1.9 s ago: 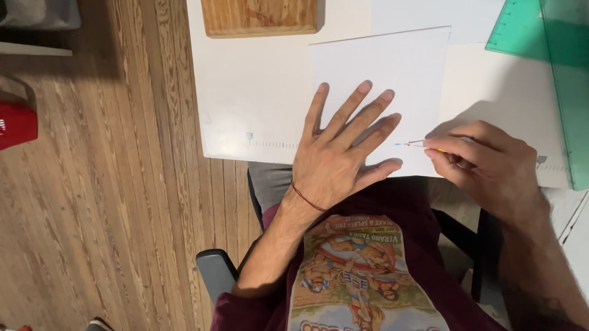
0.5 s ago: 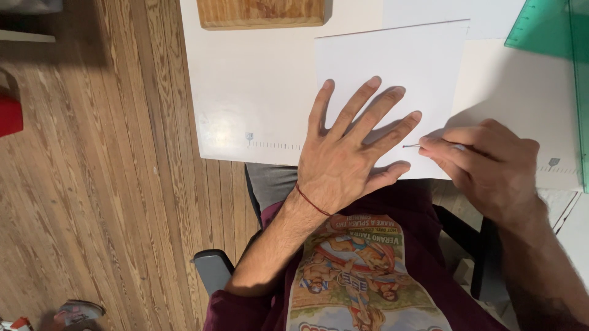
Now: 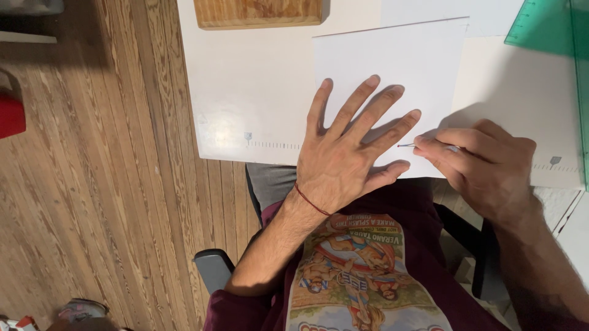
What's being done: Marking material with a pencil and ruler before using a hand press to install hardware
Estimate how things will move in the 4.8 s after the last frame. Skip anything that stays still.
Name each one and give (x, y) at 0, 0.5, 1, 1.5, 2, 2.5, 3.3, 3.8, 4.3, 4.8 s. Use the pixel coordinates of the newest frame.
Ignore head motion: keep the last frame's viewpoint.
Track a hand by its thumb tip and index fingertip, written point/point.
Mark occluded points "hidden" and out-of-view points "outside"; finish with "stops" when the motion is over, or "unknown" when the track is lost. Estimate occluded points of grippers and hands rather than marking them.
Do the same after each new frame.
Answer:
yellow-handled seam ripper: (425, 145) (423, 147) (419, 160) (417, 161) (415, 157) (436, 144) (411, 129) (412, 131) (443, 119) (401, 160)
left hand: (416, 160)/(421, 108) (416, 161)/(419, 109) (421, 160)/(410, 105) (415, 160)/(411, 105) (416, 162)/(412, 105) (415, 163)/(411, 106) (410, 164)/(404, 106) (411, 163)/(407, 105) (368, 164)/(360, 117) (378, 163)/(360, 114)
right hand: (416, 143)/(421, 147) (414, 141)/(417, 143) (422, 156)/(424, 154) (421, 155)/(421, 157) (418, 152)/(421, 154) (434, 160)/(431, 146) (432, 124)/(401, 139) (431, 131)/(403, 143) (458, 122)/(440, 113) (398, 156)/(401, 157)

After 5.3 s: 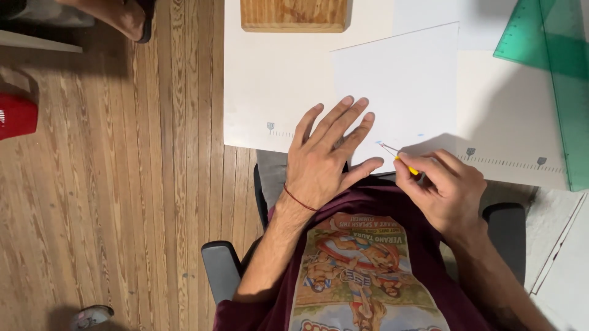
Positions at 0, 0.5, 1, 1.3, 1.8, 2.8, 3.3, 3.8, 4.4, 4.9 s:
yellow-handled seam ripper: (403, 162) (402, 162) (393, 158) (392, 159) (391, 156) (402, 122) (395, 118) (388, 120) stops
right hand: (398, 159)/(402, 158) (397, 158)/(400, 155) (389, 157)/(396, 159) (388, 155)/(396, 162) (387, 152)/(394, 162) (405, 124)/(397, 122) (398, 123)/(388, 125) (390, 122)/(380, 129) (390, 126)/(378, 131) (390, 129)/(378, 132)

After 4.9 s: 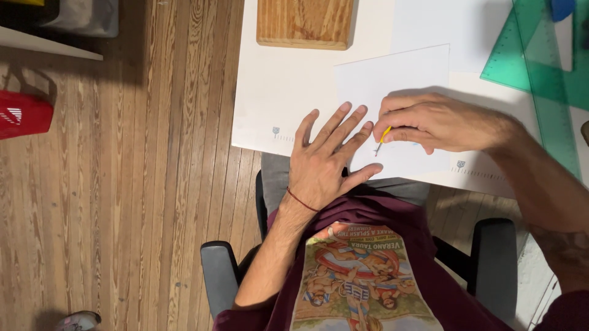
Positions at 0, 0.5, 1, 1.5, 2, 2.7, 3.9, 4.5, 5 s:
folded white paper sheet: (391, 112) (394, 112) (402, 118) (402, 121) (392, 119) (374, 116) (390, 199) (398, 196) (385, 219)
yellow-handled seam ripper: (385, 134) (399, 117) (494, 131) (582, 57) (577, 45) stops
left hand: (384, 164)/(373, 122) (386, 163)/(374, 121) (387, 191)/(386, 133) (358, 173)/(383, 153) (360, 166)/(370, 155) (379, 150)/(387, 136) (401, 184)/(425, 148) (360, 156)/(355, 120) (367, 164)/(384, 128)
right hand: (386, 139)/(375, 143) (403, 123)/(393, 124) (489, 134)/(496, 139) (573, 64)/(580, 61) (383, 189)/(391, 151) (389, 156)/(383, 149) (391, 223)/(372, 195) (437, 180)/(429, 158) (442, 218)/(448, 186)

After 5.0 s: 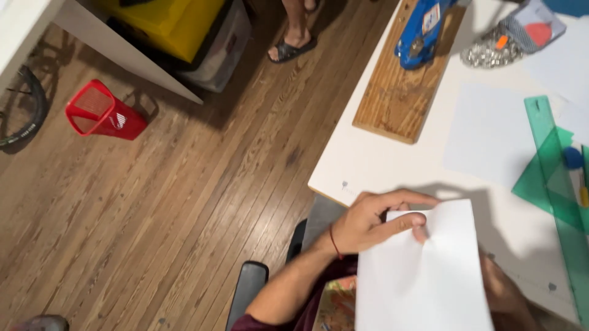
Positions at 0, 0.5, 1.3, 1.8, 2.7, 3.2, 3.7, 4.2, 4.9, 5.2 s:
folded white paper sheet: (425, 271) (411, 268) (460, 224) (440, 227) (440, 218) (440, 220) (442, 225) (428, 232) (428, 212) (431, 216)
left hand: (421, 220)/(436, 200) (419, 230)/(435, 201) (449, 230)/(431, 232) (424, 222)/(411, 226) (391, 299)/(444, 246) (428, 239)/(431, 240) (425, 243)/(422, 244) (417, 262)/(416, 261) (416, 242)/(411, 241) (387, 242)/(395, 217)
right hand: (472, 281)/(477, 264) (438, 288)/(443, 290) (456, 262)/(460, 253) (446, 292)/(480, 262) (440, 257)/(442, 249) (438, 265)/(428, 255) (408, 289)/(426, 260) (449, 293)/(423, 261) (459, 296)/(473, 277) (430, 268)/(446, 249)

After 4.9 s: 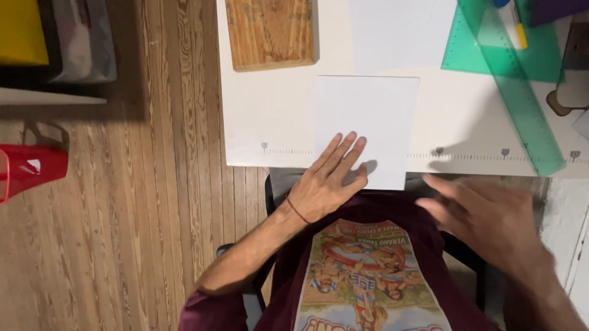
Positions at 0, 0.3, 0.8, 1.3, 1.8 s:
left hand: (364, 170)/(359, 172) (337, 181)/(333, 154) (330, 177)/(330, 177) (312, 184)/(322, 173) (322, 181)/(324, 150)
right hand: (421, 206)/(429, 183) (387, 187)/(396, 163) (408, 197)/(430, 218) (458, 82)/(459, 90) outside

